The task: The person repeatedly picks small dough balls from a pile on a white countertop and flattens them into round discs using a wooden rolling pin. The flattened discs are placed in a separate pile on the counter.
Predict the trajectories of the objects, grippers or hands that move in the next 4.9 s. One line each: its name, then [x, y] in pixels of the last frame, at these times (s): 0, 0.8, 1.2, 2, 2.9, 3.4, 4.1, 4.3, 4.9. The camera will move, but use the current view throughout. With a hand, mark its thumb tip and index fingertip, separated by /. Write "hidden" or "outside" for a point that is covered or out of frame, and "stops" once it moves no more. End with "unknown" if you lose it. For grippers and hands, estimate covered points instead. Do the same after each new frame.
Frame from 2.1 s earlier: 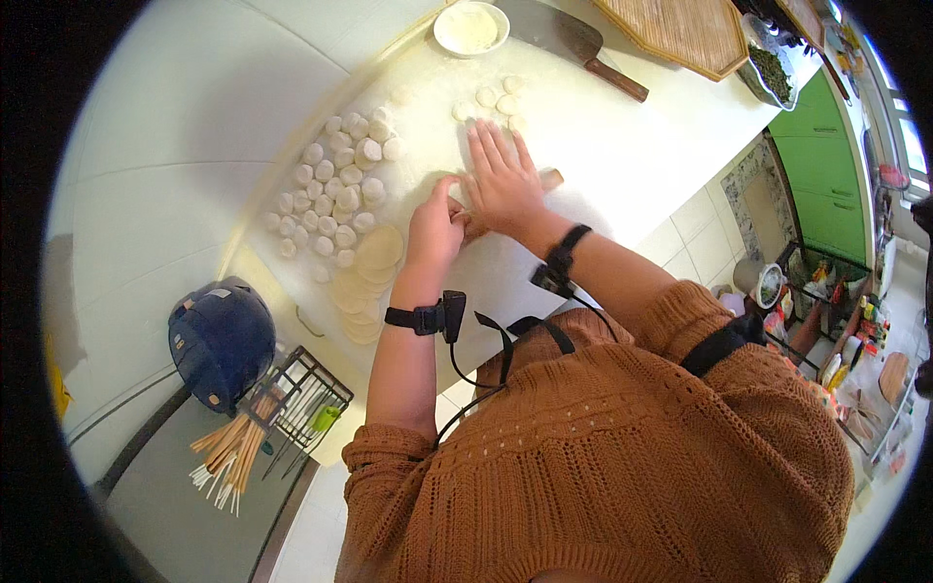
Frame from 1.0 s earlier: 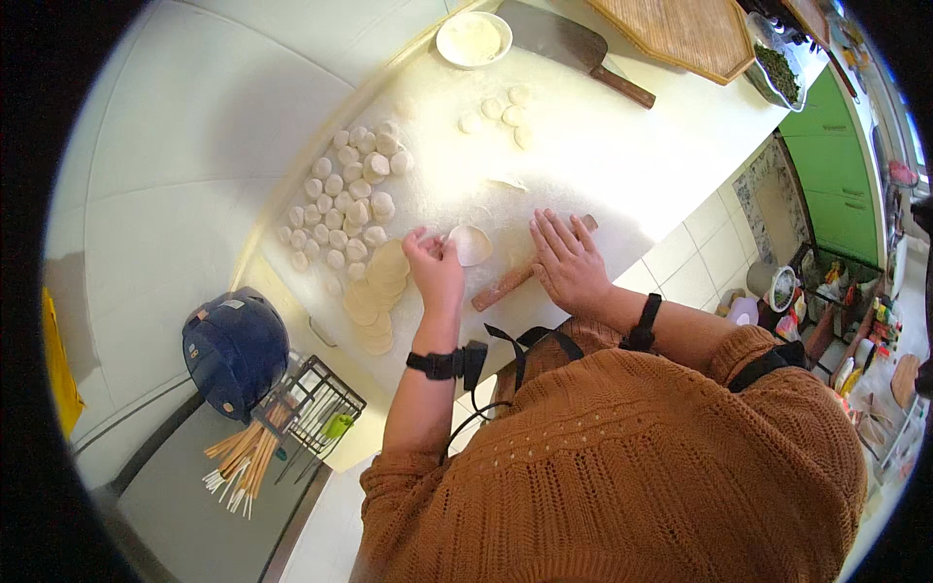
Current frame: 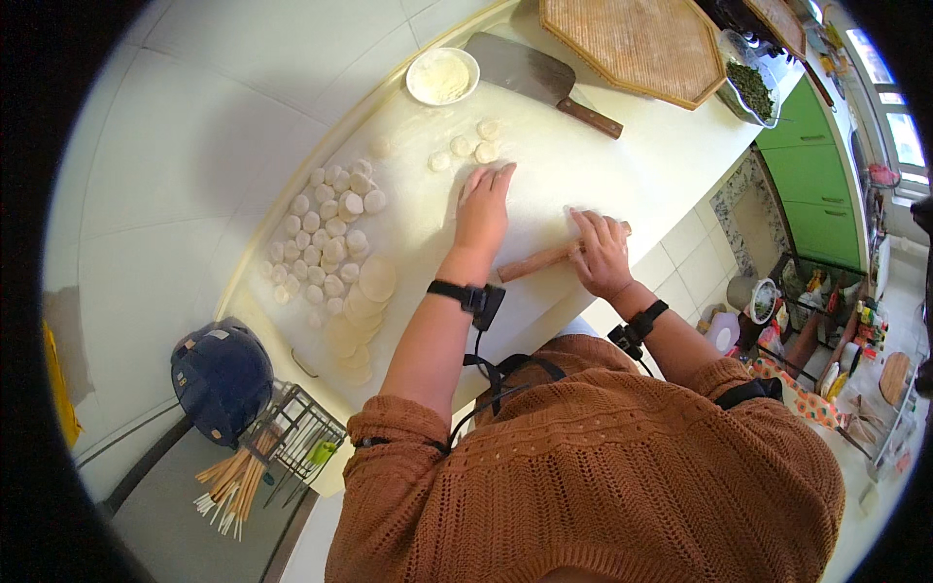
wooden rolling pin: [564, 252] [514, 271] [518, 283] [496, 239] [494, 241] [496, 245] [501, 259] [495, 251] [511, 279]
round dough disc: [494, 172] [470, 282] [459, 277] [461, 257] [458, 256] [456, 256] [460, 261] [456, 255] [441, 257]
left hand: [504, 191]/[511, 164] [448, 279]/[430, 256] [442, 274]/[429, 249] [449, 241]/[434, 217] [449, 245]/[432, 215] [442, 246]/[421, 215] [440, 260]/[417, 235] [440, 244]/[423, 214] [429, 249]/[406, 227]
right hand: [574, 249]/[577, 209] [491, 252]/[486, 211] [501, 270]/[496, 230] [456, 211]/[463, 168] [461, 216]/[466, 170] [466, 217]/[471, 175] [486, 239]/[484, 193] [479, 225]/[481, 180] [507, 268]/[502, 226]

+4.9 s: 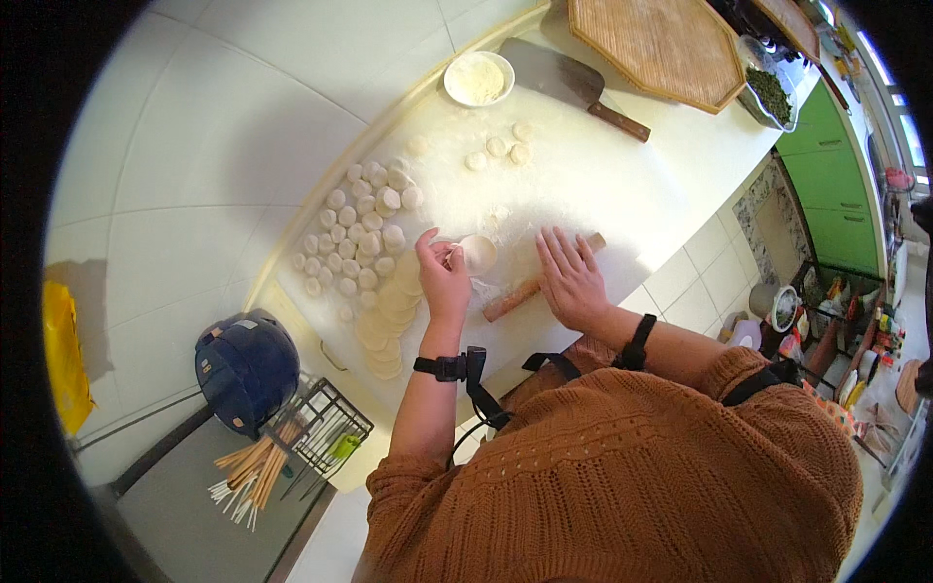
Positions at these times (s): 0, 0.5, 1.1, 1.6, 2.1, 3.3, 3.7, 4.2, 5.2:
wooden rolling pin: [544, 277] [541, 272] [574, 265] [545, 262] [544, 269] [551, 270] [548, 253] [549, 263] [549, 273]
round dough disc: [475, 254] [448, 258] [440, 261] stops
round dough disc: [477, 160] [477, 160] [492, 190] [509, 257] [506, 269] [518, 265] [508, 258] [508, 258] [493, 255]
left hand: [464, 246]/[441, 224] [437, 258]/[416, 237] [492, 201]/[487, 165] [505, 257]/[495, 220] [494, 263]/[486, 234] [505, 256]/[493, 228] [497, 248]/[489, 222] [493, 249]/[477, 216] [473, 245]/[438, 214]
right hand: [540, 266]/[535, 225] [536, 273]/[538, 230] [585, 264]/[577, 223] [522, 247]/[519, 206] [520, 247]/[524, 204] [538, 249]/[542, 207] [513, 227]/[520, 183] [530, 240]/[536, 198] [539, 264]/[540, 225]

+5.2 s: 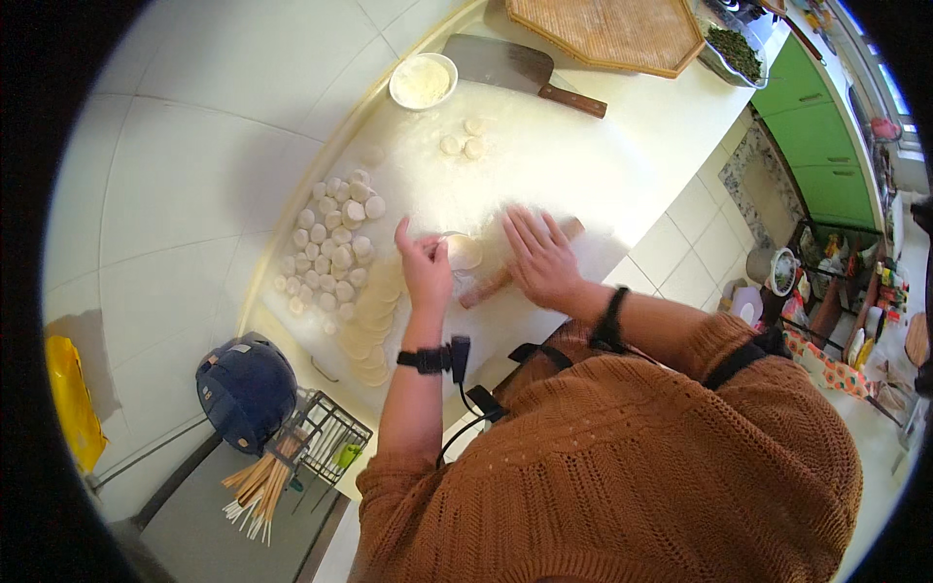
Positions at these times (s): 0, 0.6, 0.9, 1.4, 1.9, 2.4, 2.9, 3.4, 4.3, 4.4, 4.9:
wooden rolling pin: [520, 264] [517, 260] [510, 251] [537, 252] [536, 249] [529, 245] [520, 232] [510, 215] [522, 244] [510, 215] [504, 209]
round dough disc: [462, 252] [455, 252] [455, 250] [427, 251] [400, 253] stops
round dough disc: [450, 146] [450, 146] [450, 146] [450, 146] [478, 247] [486, 260] [480, 252] [479, 247] [477, 239] [468, 228] [463, 226]
left hand: [443, 244]/[405, 219] [448, 254]/[411, 235] [443, 241]/[424, 211] [443, 178]/[427, 152] [480, 262]/[471, 228] [471, 259]/[450, 235] [471, 256]/[448, 228] [470, 239]/[440, 206] [464, 243]/[432, 216] [461, 231]/[432, 199] [458, 226]/[419, 192]
right hand: [509, 255]/[506, 216] [507, 247]/[501, 203] [487, 230]/[484, 184] [541, 248]/[537, 207] [515, 235]/[505, 196] [501, 239]/[494, 197] [488, 220]/[481, 182] [466, 200]/[468, 158] [509, 233]/[509, 191] [472, 192]/[474, 153] [467, 191]/[469, 151]

